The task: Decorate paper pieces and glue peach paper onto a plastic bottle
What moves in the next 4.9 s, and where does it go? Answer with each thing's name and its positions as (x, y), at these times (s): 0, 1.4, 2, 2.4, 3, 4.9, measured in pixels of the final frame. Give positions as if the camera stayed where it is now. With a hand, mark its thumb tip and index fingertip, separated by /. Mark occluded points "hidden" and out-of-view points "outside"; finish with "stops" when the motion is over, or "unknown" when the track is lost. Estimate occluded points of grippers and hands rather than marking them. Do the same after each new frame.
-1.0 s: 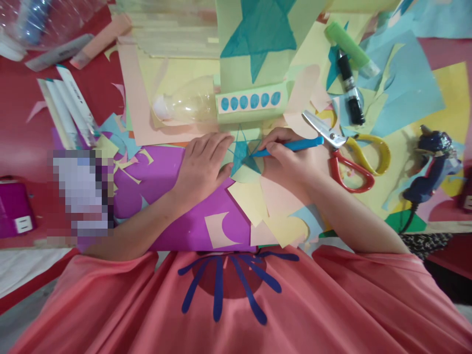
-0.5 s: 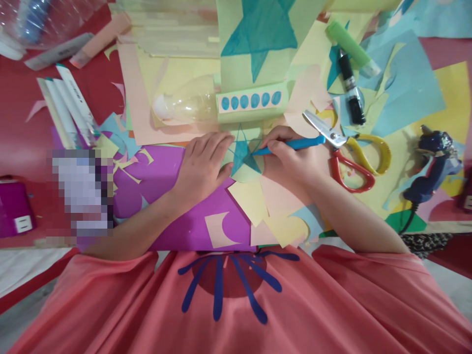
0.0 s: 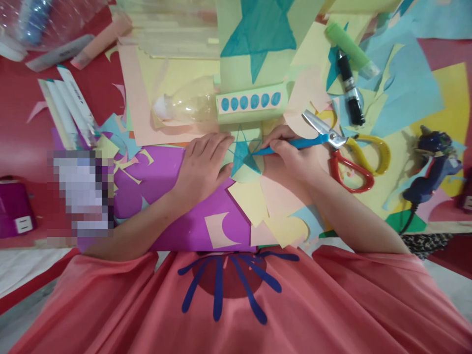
left hand: (229, 162)/(232, 140) (227, 163)/(240, 149) (228, 162)/(241, 149) (228, 162)/(240, 150) (227, 162)/(239, 149) (237, 176)/(252, 172)
right hand: (269, 142)/(264, 153) (260, 145)/(263, 153) (258, 141)/(260, 150) (263, 139)/(265, 146) (264, 143)/(266, 150) unknown

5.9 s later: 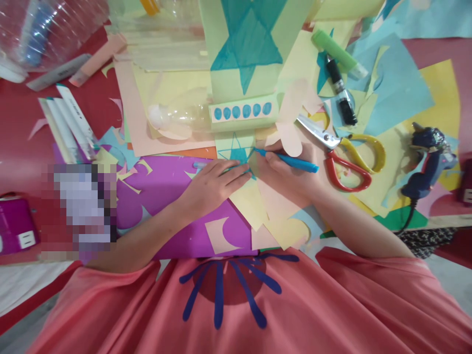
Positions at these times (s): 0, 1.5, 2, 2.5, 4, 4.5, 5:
blue marker: hidden (280, 166) hidden hidden (277, 163) (276, 162) (292, 160)

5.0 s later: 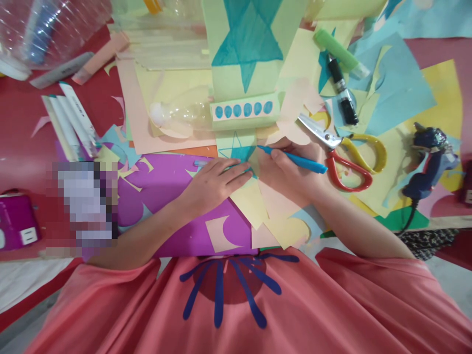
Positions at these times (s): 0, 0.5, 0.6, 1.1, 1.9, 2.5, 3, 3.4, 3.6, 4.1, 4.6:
blue marker: (293, 159) (286, 156) (287, 156) (260, 150) (260, 150) (262, 150) (264, 149) (266, 149) (270, 154) (264, 156) (264, 158)
left hand: (236, 180)/(249, 175) (225, 164)/(228, 145) (224, 163)/(229, 145) (226, 165)/(229, 142) stops
right hand: (268, 153)/(267, 155) (262, 159)/(261, 153) (265, 157)/(262, 152) (236, 150)/(248, 153) (236, 149)/(248, 157) (237, 149)/(252, 156) (238, 147)/(254, 156) (241, 147)/(253, 155) (252, 149)/(252, 152) (253, 160)/(247, 153) (249, 162)/(243, 160)

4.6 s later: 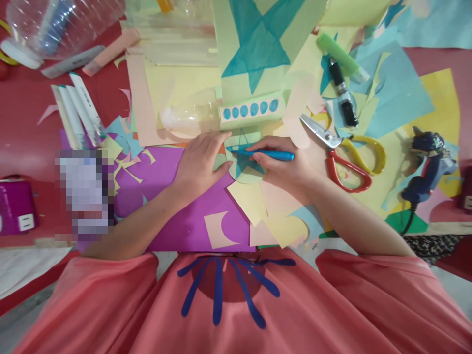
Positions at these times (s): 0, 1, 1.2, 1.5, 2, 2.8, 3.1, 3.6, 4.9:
blue marker: (264, 154) (266, 155) (268, 152) (267, 155) (270, 151) (271, 150) (270, 154) (271, 152) (275, 139)
right hand: (249, 156)/(244, 156) (250, 155)/(246, 156) (252, 152)/(249, 153) (251, 155)/(248, 156) (254, 149)/(251, 152) (257, 148)/(253, 153) (253, 153)/(251, 157) (254, 151)/(255, 156) (259, 137)/(259, 135)

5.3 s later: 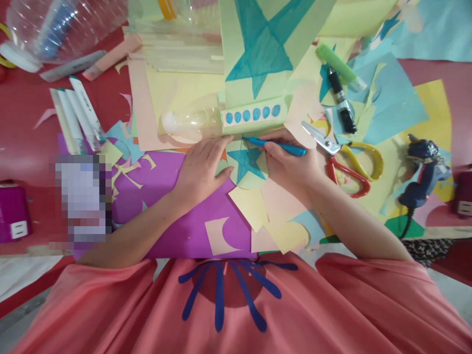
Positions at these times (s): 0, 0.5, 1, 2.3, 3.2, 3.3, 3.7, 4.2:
right hand: (260, 143)/(260, 143) (258, 150)/(258, 152) (264, 140)/(262, 141) (263, 146)/(263, 151) (265, 140)/(265, 146) (264, 143)/(264, 149) (268, 140)/(267, 146) (270, 143)/(268, 147)

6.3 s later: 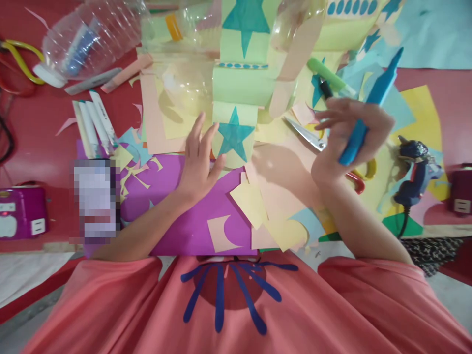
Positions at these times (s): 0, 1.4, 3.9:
blue marker: hidden (288, 139) (448, 104)
plastic bottle airplane with star-decorated paper wings: (235, 85) (247, 97) (269, 130)
left hand: (226, 160)/(221, 126) (240, 176)/(229, 133) (225, 149)/(222, 119)

